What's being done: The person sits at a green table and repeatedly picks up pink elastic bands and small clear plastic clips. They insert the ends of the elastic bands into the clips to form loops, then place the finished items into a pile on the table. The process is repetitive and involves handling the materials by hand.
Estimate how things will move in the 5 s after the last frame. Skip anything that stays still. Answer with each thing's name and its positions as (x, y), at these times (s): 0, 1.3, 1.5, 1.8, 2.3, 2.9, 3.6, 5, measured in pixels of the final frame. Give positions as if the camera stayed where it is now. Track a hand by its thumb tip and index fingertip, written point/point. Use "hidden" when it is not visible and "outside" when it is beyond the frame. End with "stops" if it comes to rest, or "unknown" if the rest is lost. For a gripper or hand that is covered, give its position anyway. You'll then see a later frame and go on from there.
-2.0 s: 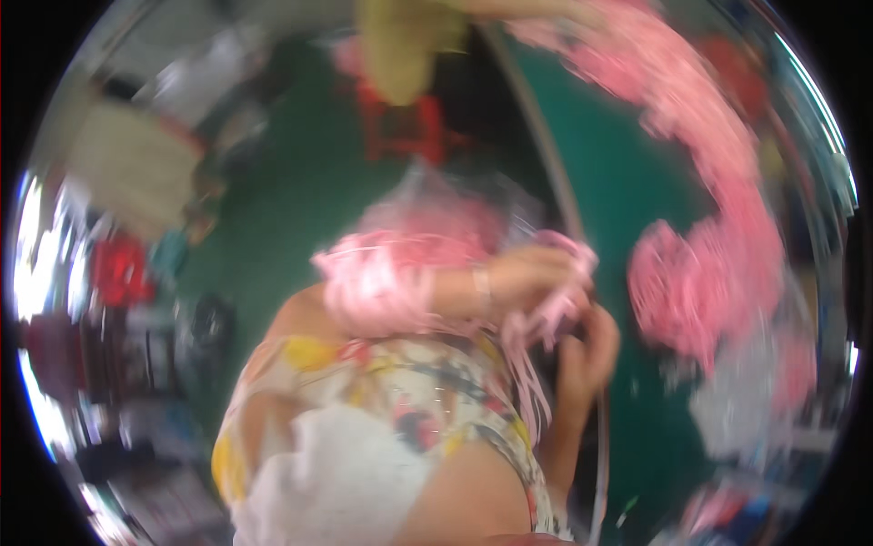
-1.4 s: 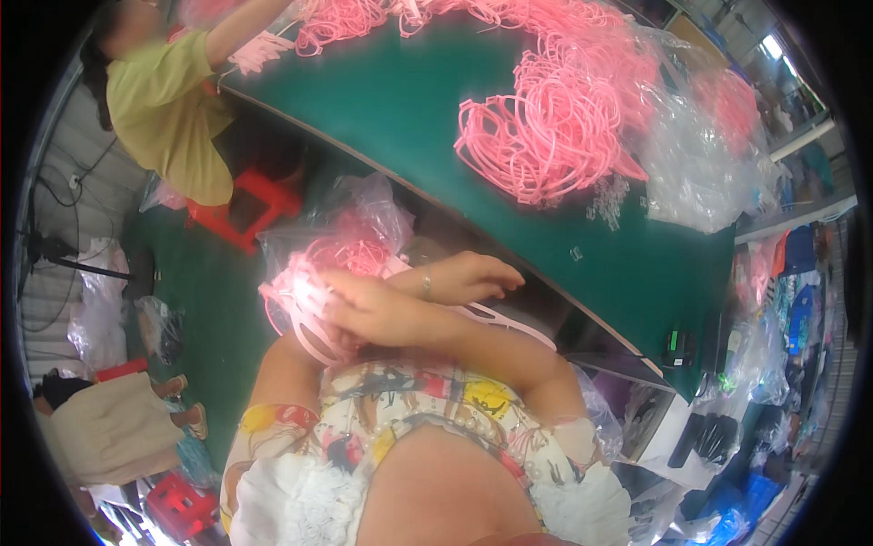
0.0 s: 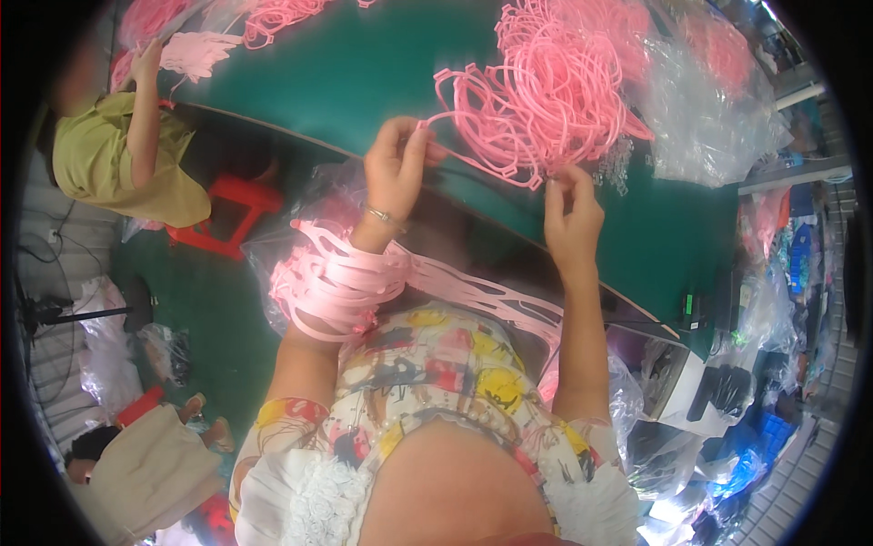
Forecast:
bundle of pink straps with frames: (337, 283) (326, 348) (327, 349) (323, 349) (320, 345) (312, 339) (322, 339) (310, 334)
pink plastic loop frame: (471, 153) (440, 291) (443, 299) (445, 297) (467, 311) (452, 319) (459, 321) (414, 297)
pale pink elastic strap: hidden (510, 295) (510, 295) (515, 289) (502, 284) (445, 259) (457, 262) (453, 272)
left hand: (421, 129)/(425, 127) (428, 281)/(448, 264) (429, 292)/(448, 278) (430, 291)/(442, 281) (461, 297)/(473, 299) (453, 299)/(464, 305) (461, 303)/(470, 310) (424, 270)/(430, 277)
right hand: (546, 180)/(556, 171) (546, 309)/(551, 300) (556, 320)/(561, 311) (572, 313)/(571, 305) (535, 314)/(533, 302) (484, 303)/(477, 319) (484, 305)/(482, 317) (471, 271)/(468, 272)

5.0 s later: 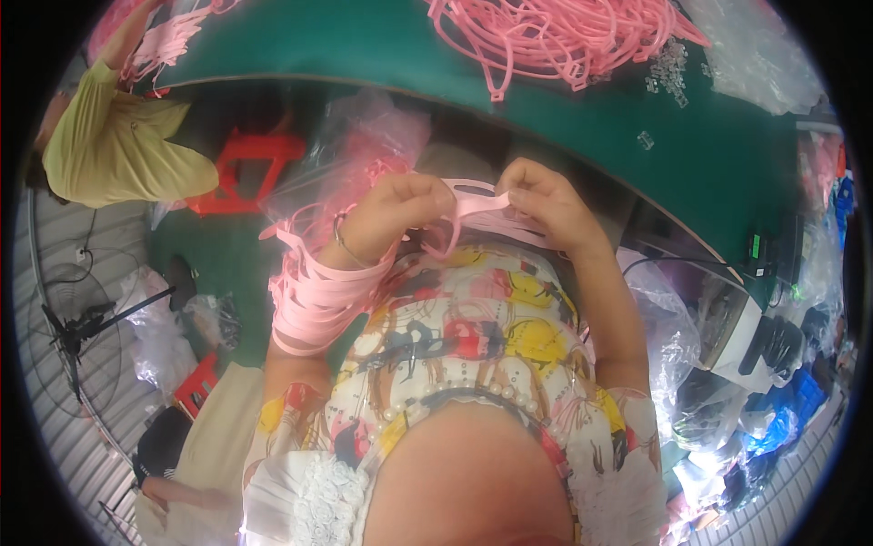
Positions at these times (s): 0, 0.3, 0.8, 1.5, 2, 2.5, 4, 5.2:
pink plastic loop frame: (439, 235) (446, 243) (440, 254) (510, 200) (495, 213) hidden (474, 264) (420, 167)
pale pink elastic strap: (480, 203) (491, 209) (498, 217) (523, 239) (519, 238) (506, 241) (493, 244) (484, 215)
small clear plastic clip: (645, 141) (645, 141) (645, 141) (645, 141) (595, 167) (510, 229) (498, 234) (499, 216)
left hand: (448, 202)/(457, 209) (462, 217)/(460, 232) (456, 225)/(447, 242) (490, 253)/(490, 258) (494, 251)/(492, 259) (497, 252)/(493, 261) (478, 239)/(482, 249) (484, 223)/(496, 197)
right hand: (507, 198)/(504, 199) (515, 204)/(512, 201) (529, 214)/(518, 197) (648, 146)/(655, 136) (597, 173)/(598, 168) (519, 228)/(510, 212) (511, 234)/(502, 230) (512, 215)/(508, 211)

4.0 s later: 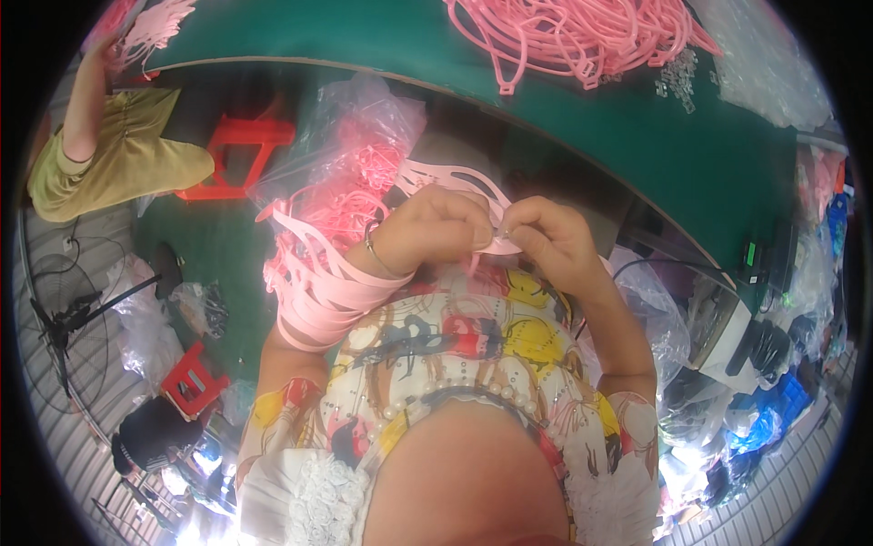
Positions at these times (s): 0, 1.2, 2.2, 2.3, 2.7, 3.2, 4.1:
pink plastic loop frame: (473, 262) (420, 159) (402, 174) (409, 181) (438, 208) (475, 243) (542, 146)
pale pink elastic strap: (499, 246) (496, 215) (492, 212) (493, 213) (489, 213) (501, 210) (513, 196)
small clear plastic clip: (499, 232) (501, 214) (491, 213) (492, 213) (488, 213) (493, 215) (590, 169)
left hand: (479, 236)/(481, 246) (484, 219)/(498, 193) (481, 223)/(482, 208) (481, 219)/(481, 202) (477, 217)/(477, 204) (481, 217)/(479, 229) (437, 181)/(449, 185)
right hand: (512, 233)/(503, 228) (513, 213)/(509, 208) (505, 220)/(507, 210) (507, 218)/(506, 208) (502, 215)/(502, 228) (503, 215)/(500, 223) (598, 178)/(581, 163)

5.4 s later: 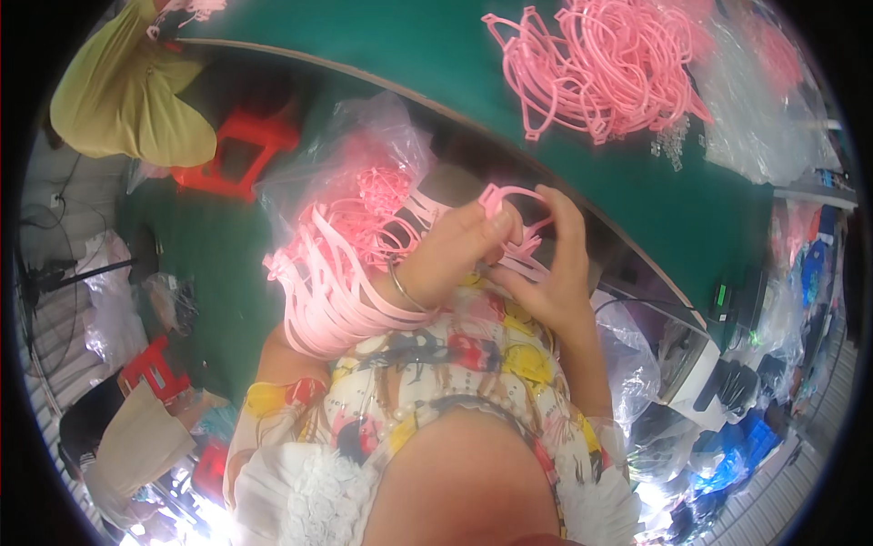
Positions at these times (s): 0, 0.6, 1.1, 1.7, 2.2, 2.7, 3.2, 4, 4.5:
bundle of pink straps with frames: (334, 293) (342, 293) (341, 288) (336, 276) (344, 264) (341, 266) (361, 253) (481, 199) (467, 215)
pink plastic loop frame: (518, 212) (534, 238) (519, 236) (563, 250) (598, 268) (573, 257) (583, 276) (580, 266) (590, 253)
pale pink elastic strap: (518, 253) (506, 247) (507, 252) (519, 220) (552, 251) (547, 267) (557, 267) (559, 271) (572, 276)
left hand: (505, 213)/(513, 240) (487, 199)/(517, 206) (504, 206)/(516, 201) (499, 198)/(516, 214) (525, 238)/(520, 253) (527, 255)/(518, 257) (553, 237)/(544, 250) (636, 144)/(637, 132) (635, 196)/(644, 195)
right hand: (510, 262)/(546, 190) (523, 266)/(553, 207) (509, 266)/(540, 201) (548, 271)/(553, 226) (588, 289)/(587, 252) (564, 283)/(563, 276) (584, 287)/(582, 288) (575, 291)/(577, 291) (588, 295)/(591, 295)

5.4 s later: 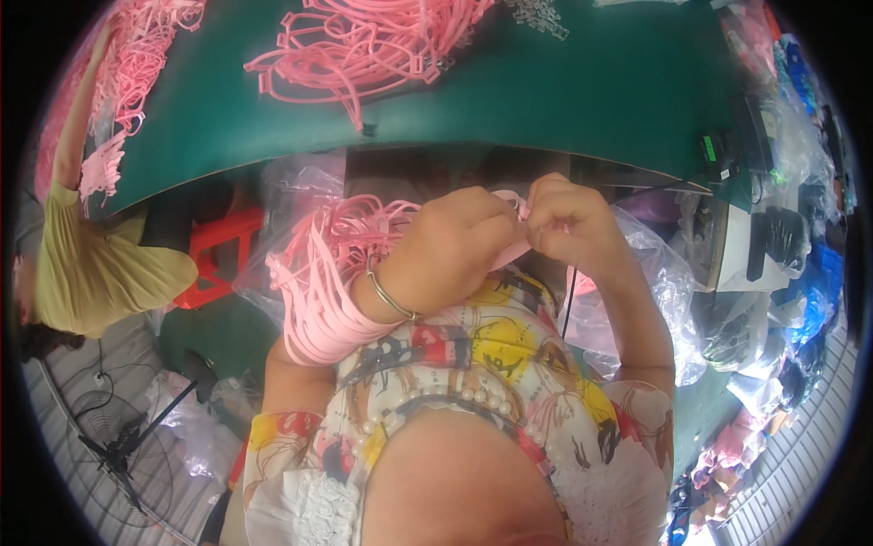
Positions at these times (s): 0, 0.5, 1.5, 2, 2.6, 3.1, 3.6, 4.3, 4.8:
bundle of pink straps with frames: (325, 292) (331, 295) (319, 302) (315, 311) (304, 319) (311, 327) (295, 330) (316, 318) (277, 354)
pink plastic loop frame: hidden hidden hidden hidden (449, 220) (448, 242) (341, 256) hidden hidden
pale pink elastic strap: (513, 251) (519, 237) (502, 244) (476, 226) (461, 269) (416, 215) (322, 234) hidden hidden
small clear plastic clip: (531, 187) (521, 235) (492, 244) (476, 227) (463, 270) (425, 210) hidden hidden hidden
pink plastic loop frame: hidden hidden hidden hidden hidden (365, 94) (365, 94) (383, 88) (315, 172)
left hand: (496, 242)/(523, 230) (513, 240)/(516, 236) (482, 245)/(491, 243) (465, 227)/(461, 226) (450, 267)/(456, 276) (412, 226)/(416, 216) (334, 222)/(352, 193) (440, 233)/(448, 217) (387, 249)/(388, 228)
right hand: (537, 238)/(536, 241) (533, 236)/(535, 240) (487, 263)/(487, 232) (482, 231)/(481, 216) (482, 271)/(470, 264) (436, 214)/(425, 187) (336, 273)/(323, 264) (413, 112)/(391, 104) (412, 237)/(390, 223)

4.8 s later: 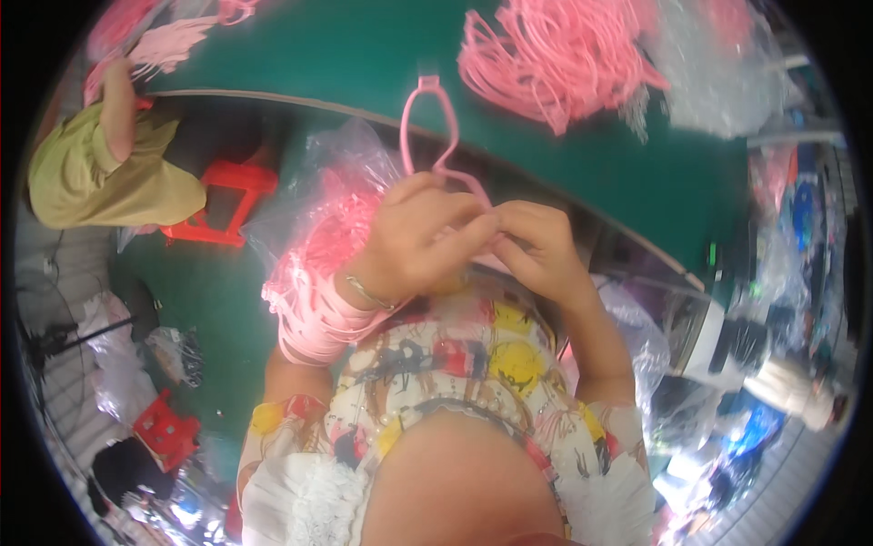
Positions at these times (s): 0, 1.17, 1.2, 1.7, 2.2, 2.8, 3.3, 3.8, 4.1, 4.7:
bundle of pink straps with frames: (316, 303) (361, 293) (360, 291) (337, 297) (323, 304) (325, 305) (329, 306) (327, 309) (327, 302) (333, 303)
pink plastic loop frame: (436, 147) (539, 297) (541, 296) (498, 268) (477, 271) (496, 267) (464, 273) (443, 280) (444, 290) (499, 245)
pale pink elastic strap: hidden (569, 250) (562, 235) (537, 262) (505, 257) (511, 240) (495, 246) (496, 253) (500, 264) (516, 283)
left hand: (473, 241)/(496, 220) (538, 291)/(538, 287) (542, 295)/(542, 290) (496, 251)/(509, 253) (475, 250)/(484, 252) (494, 250)/(500, 245) (470, 237)/(473, 247) (462, 255)/(460, 263) (467, 266)/(463, 276) (497, 289)/(492, 296)
right hand: (490, 241)/(480, 221) (559, 290)/(560, 277) (555, 293)/(556, 278) (564, 281)/(555, 271) (515, 253)/(511, 263) (506, 257)/(521, 241) (515, 244)/(505, 249) (532, 245)/(520, 239) (534, 256)/(523, 245) (619, 114)/(620, 105)

